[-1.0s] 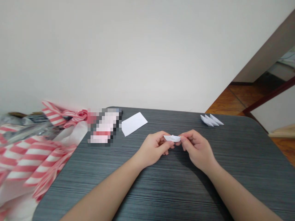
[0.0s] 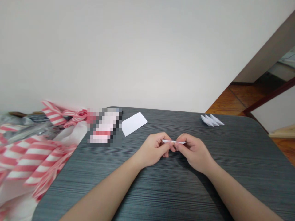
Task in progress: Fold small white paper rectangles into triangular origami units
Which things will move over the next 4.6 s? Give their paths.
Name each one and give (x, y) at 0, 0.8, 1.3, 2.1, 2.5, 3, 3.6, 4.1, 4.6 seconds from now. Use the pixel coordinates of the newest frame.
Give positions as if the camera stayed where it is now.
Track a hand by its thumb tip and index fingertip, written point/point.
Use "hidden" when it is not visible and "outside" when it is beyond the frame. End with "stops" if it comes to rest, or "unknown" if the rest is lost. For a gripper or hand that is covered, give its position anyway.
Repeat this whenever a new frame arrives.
left hand: (175, 144)/(173, 148) (175, 143)/(174, 149) (175, 143)/(173, 153) (173, 141)/(171, 150) (174, 142)/(171, 150) (173, 143)/(171, 149) (170, 139)/(168, 149) (168, 137)/(167, 147) (168, 136)/(167, 145)
right hand: (176, 144)/(176, 149) (177, 143)/(178, 148) (176, 144)/(176, 150) (178, 142)/(179, 148) (176, 145)/(176, 150) (176, 144)/(175, 148) (178, 143)/(178, 147) (179, 140)/(179, 146) (182, 138)/(180, 145)

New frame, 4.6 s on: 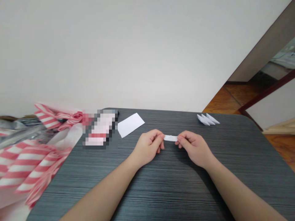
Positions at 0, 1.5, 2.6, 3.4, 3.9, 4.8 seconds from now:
folded white origami piece: (171, 138) (173, 142) (169, 135) (168, 135) (167, 134) (165, 131)
left hand: (165, 136)/(163, 145) (171, 144)/(169, 151) (168, 139)/(168, 144) (168, 139)/(166, 144) (167, 138)/(168, 145) (167, 138)/(169, 138)
right hand: (178, 138)/(177, 145) (173, 146)/(175, 152) (176, 139)/(172, 140) (176, 140)/(171, 139) (177, 141)/(170, 141) (174, 145)/(166, 139)

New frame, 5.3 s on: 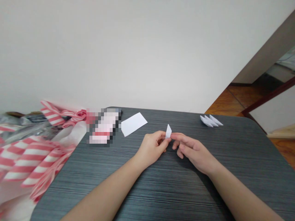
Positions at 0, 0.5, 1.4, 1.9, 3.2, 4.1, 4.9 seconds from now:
folded white origami piece: (168, 132) (168, 132) (169, 132) (169, 132) (174, 138) (174, 136) (173, 136)
left hand: (170, 139)/(171, 138) (166, 139)/(170, 137) (166, 139)/(169, 141) (167, 139)/(170, 141) (170, 143)/(175, 138) (164, 134)/(166, 134) (165, 133)/(166, 135)
right hand: (178, 146)/(170, 138) (174, 152)/(166, 139) (174, 151)/(166, 139) (174, 150)/(166, 138) (182, 135)/(181, 138) (184, 137)/(182, 140) (182, 138)/(180, 142)

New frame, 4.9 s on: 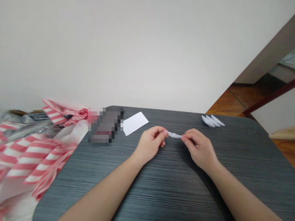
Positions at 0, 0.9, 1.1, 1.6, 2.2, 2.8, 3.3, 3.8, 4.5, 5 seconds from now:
folded white origami piece: (174, 135) (174, 136) (174, 136) (174, 136) (174, 134) (203, 120) (203, 121) stops
left hand: (167, 133)/(168, 135) (168, 136)/(170, 137) (169, 136)/(170, 138) (167, 135)/(170, 137) (166, 133)/(168, 137) (168, 134)/(168, 133) (167, 134)/(169, 135) (166, 134)/(168, 135) (142, 123)/(131, 113) (139, 121)/(128, 113)
right hand: (183, 138)/(182, 141) (182, 138)/(182, 142) (182, 139)/(181, 142) (182, 139)/(182, 142) (184, 137)/(182, 138) (210, 123)/(210, 126) (210, 125)/(210, 129) (208, 124)/(210, 128) (186, 139)/(184, 140) (186, 140)/(184, 141)

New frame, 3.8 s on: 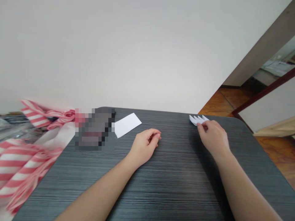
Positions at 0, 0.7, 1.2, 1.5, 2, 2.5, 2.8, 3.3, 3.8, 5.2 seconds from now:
left hand: (159, 135)/(162, 136) (135, 124)/(123, 114) (132, 122)/(121, 114) (131, 121)/(121, 115) (131, 121)/(121, 115) (131, 121)/(121, 115) (131, 122)/(122, 115) (131, 123)/(123, 114) (98, 128)/(90, 117) (76, 146)/(76, 131)
right hand: (199, 125)/(201, 129) (179, 139)/(178, 141) (179, 140)/(178, 142) (180, 140)/(178, 141) (180, 139)/(179, 141) (180, 139)/(179, 141) (181, 139)/(179, 141) (180, 141)/(179, 143) (176, 146)/(177, 144) (175, 145)/(176, 142)

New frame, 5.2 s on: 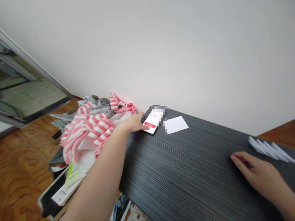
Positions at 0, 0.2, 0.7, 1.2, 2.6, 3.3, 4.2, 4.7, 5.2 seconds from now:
white paper sheet: hidden hidden hidden (179, 125) (227, 154) (226, 154) (227, 154) (229, 152) (230, 153)
stack of white paper rectangles: (176, 125) (176, 125) (176, 125) (175, 125) (187, 125) stops
left hand: (148, 129)/(147, 118) (149, 126)/(146, 117) (180, 124)/(178, 119) (189, 130)/(187, 129) (223, 141)/(220, 146) (218, 144)/(223, 146) (223, 145)/(222, 140) (225, 147)/(220, 152) (225, 147)/(220, 151)
right hand: (231, 160)/(231, 158) (231, 160)/(231, 159) (233, 159)/(231, 158) (235, 158)/(232, 158) (234, 156)/(229, 157) (239, 154)/(230, 151) (236, 155)/(228, 147) (237, 154)/(232, 147) (237, 153)/(231, 147)

